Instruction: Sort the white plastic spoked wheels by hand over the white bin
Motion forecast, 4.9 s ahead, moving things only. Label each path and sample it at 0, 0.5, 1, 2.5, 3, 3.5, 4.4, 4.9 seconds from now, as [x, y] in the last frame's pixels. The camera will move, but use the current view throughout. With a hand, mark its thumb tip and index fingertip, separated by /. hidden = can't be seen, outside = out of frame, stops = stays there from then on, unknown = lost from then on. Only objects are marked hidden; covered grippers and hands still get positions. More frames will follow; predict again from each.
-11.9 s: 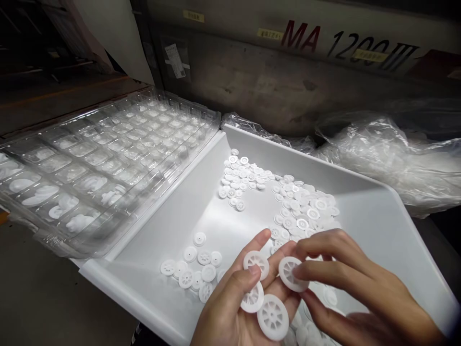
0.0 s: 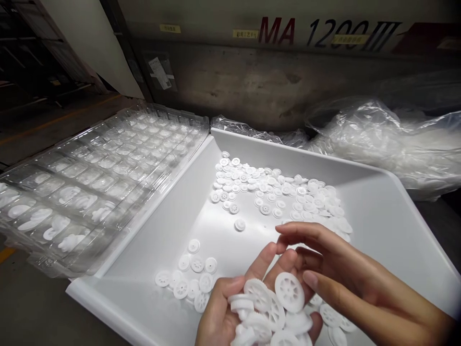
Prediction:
handful of white spoked wheels: hidden [277, 321] [269, 321] hidden hidden [270, 307] stops
small white plastic wheel: [240, 225] [240, 225] [223, 260] stops

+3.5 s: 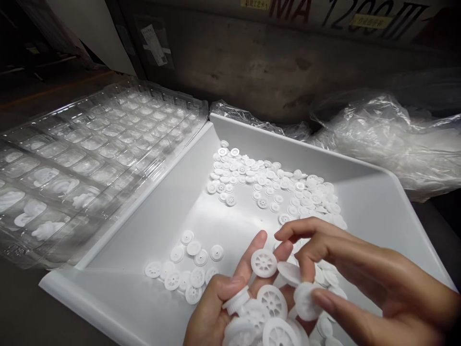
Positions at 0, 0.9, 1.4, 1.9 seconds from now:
left hand: [245, 282]/[267, 234] [241, 278]/[263, 232] [235, 275]/[253, 231] [231, 273]/[252, 231]
right hand: [300, 294]/[308, 291] [288, 243]/[291, 258] [282, 232]/[276, 255] [299, 220]/[285, 251]

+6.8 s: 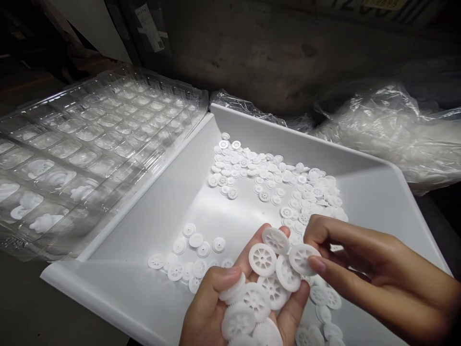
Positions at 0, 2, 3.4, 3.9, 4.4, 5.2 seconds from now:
handful of white spoked wheels: [264, 288] [263, 286] [254, 287] [250, 293] [251, 294] [257, 295]

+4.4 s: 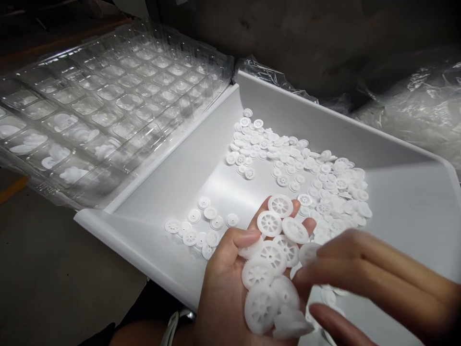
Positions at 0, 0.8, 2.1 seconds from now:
handful of white spoked wheels: [275, 264] [284, 265] [288, 262]
left hand: [259, 225]/[286, 202] [270, 230]/[300, 202] [271, 228]/[278, 215]
right hand: [304, 295]/[299, 285] [311, 227]/[312, 244] [311, 208]/[314, 235]

